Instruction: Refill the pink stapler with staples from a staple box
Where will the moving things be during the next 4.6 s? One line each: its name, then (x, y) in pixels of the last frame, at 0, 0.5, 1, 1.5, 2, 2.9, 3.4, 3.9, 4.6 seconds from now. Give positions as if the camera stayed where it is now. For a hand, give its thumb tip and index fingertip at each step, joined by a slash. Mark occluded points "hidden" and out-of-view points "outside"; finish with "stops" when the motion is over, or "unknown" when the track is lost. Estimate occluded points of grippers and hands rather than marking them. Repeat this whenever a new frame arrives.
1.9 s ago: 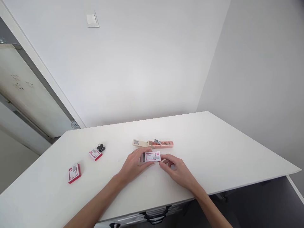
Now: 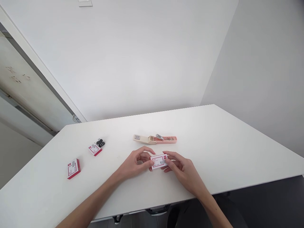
pink stapler: (155, 139) (155, 139) (155, 139) (154, 139) (149, 139) (147, 137) stops
red and white staple box: (159, 161) (93, 162) (87, 165) stops
strip of metal staples: (154, 160) (154, 160) (154, 160) (155, 156) (161, 128) (156, 125) (153, 130) stops
left hand: (156, 161)/(155, 156) (89, 155)/(94, 152) (116, 163)/(116, 153) (140, 142)/(141, 133) (141, 143)/(141, 140) stops
right hand: (167, 159)/(162, 154) (170, 160)/(165, 155) (164, 166)/(160, 160) (157, 157)/(154, 158) (162, 125)/(160, 132) (157, 126)/(156, 126) (156, 130)/(153, 132) stops

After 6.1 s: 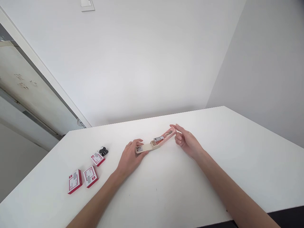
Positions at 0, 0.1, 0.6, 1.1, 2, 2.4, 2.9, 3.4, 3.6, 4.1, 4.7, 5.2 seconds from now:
pink stapler: (155, 143) (156, 144) (157, 147) (154, 150) (154, 153) (153, 154) (162, 153) (164, 160) (164, 164) (159, 175) (160, 174) (162, 172)
red and white staple box: (91, 176) (91, 176) (91, 176) (91, 176) (91, 176) (91, 176) (91, 176) (91, 176) (87, 180) (136, 181) (151, 184) (153, 186)
left hand: (146, 151)/(143, 142) (147, 152)/(144, 143) (153, 157)/(148, 145) (155, 160)/(150, 144) (157, 163)/(148, 143) (157, 163)/(149, 145) (154, 161)/(147, 144) (115, 184)/(111, 170) (106, 199)/(99, 178) (132, 198)/(138, 176) (148, 196)/(151, 172) (147, 195)/(146, 172)
right hand: (176, 125)/(170, 128) (174, 126)/(168, 128) (161, 140)/(159, 135) (155, 150)/(154, 145) (152, 156)/(148, 152) (152, 157)/(147, 150) (163, 158)/(159, 143) (168, 176)/(167, 151) (167, 181)/(165, 154) (168, 176)/(163, 164) (166, 179)/(165, 165) (165, 180)/(167, 163)

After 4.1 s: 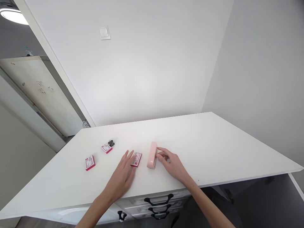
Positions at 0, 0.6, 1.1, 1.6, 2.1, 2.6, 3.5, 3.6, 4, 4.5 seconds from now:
red and white staple box: (136, 159) (146, 159) (147, 159) (146, 161) (147, 165) stops
red and white staple box: (90, 163) (90, 163) (90, 163) (90, 163) (89, 164) (98, 166) (147, 158) (147, 158) (147, 158) (147, 162)
left hand: (133, 170)/(138, 155) (144, 169)/(147, 153) (143, 168)/(143, 154) (141, 168)/(140, 156) (96, 166)/(89, 158) (102, 170)/(95, 159) (152, 168)/(146, 148) (148, 168)/(144, 148) (146, 165)/(142, 148) (146, 168)/(142, 150)

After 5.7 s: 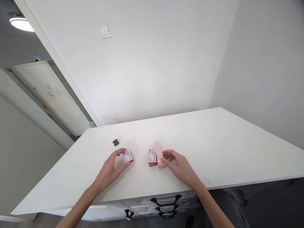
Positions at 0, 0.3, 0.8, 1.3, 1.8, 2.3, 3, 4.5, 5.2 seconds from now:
pink stapler: (159, 155) (159, 154) (159, 154) (159, 154) (159, 154) (158, 154) (158, 154) (188, 148) (221, 140)
red and white staple box: (153, 165) (153, 165) (153, 165) (153, 165) (153, 165) (153, 165) (153, 165) (183, 158) (212, 146)
red and white staple box: (152, 156) (152, 156) (152, 156) (152, 156) (152, 156) (152, 156) (152, 156) (183, 156) (212, 144)
red and white staple box: (127, 156) (148, 153) (151, 154) (151, 154) (151, 154) (151, 154) (151, 154) (180, 149) (212, 140)
black binder clips: (116, 142) (116, 142) (116, 142) (121, 142) (151, 144) (152, 145) (152, 145) (173, 139) (194, 131)
left hand: (128, 162)/(126, 150) (149, 161)/(146, 140) (134, 146)/(133, 137) (118, 154)/(118, 138) (139, 157)/(146, 139) (139, 152)/(140, 139) (118, 148)/(120, 141) (119, 149)/(117, 144) (119, 148)/(117, 143)
right hand: (163, 158)/(162, 155) (165, 157)/(163, 154) (165, 156)/(163, 155) (165, 156)/(162, 155) (166, 156)/(162, 155) (166, 156)/(162, 155) (120, 179)/(122, 164) (157, 150)/(165, 140) (188, 144)/(190, 134)

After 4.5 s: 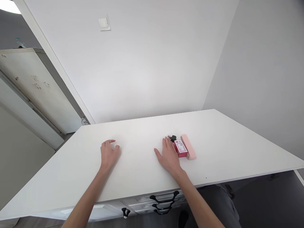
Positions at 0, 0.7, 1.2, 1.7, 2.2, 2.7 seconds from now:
pink stapler: (188, 146) (218, 139) stops
red and white staple box: (183, 156) (209, 145) (209, 145) (209, 145) (209, 145) hidden
red and white staple box: (183, 154) (209, 143) (209, 143) (209, 143) (209, 143) hidden
red and white staple box: (181, 147) (211, 139) stops
black binder clips: (173, 138) (192, 131) (192, 131) (202, 133) (206, 134) (206, 133)
right hand: (157, 149)/(164, 139) (186, 143)/(188, 134) (179, 134)/(180, 127) (183, 133)/(189, 128) (187, 135)/(190, 129) (192, 139)/(191, 130)

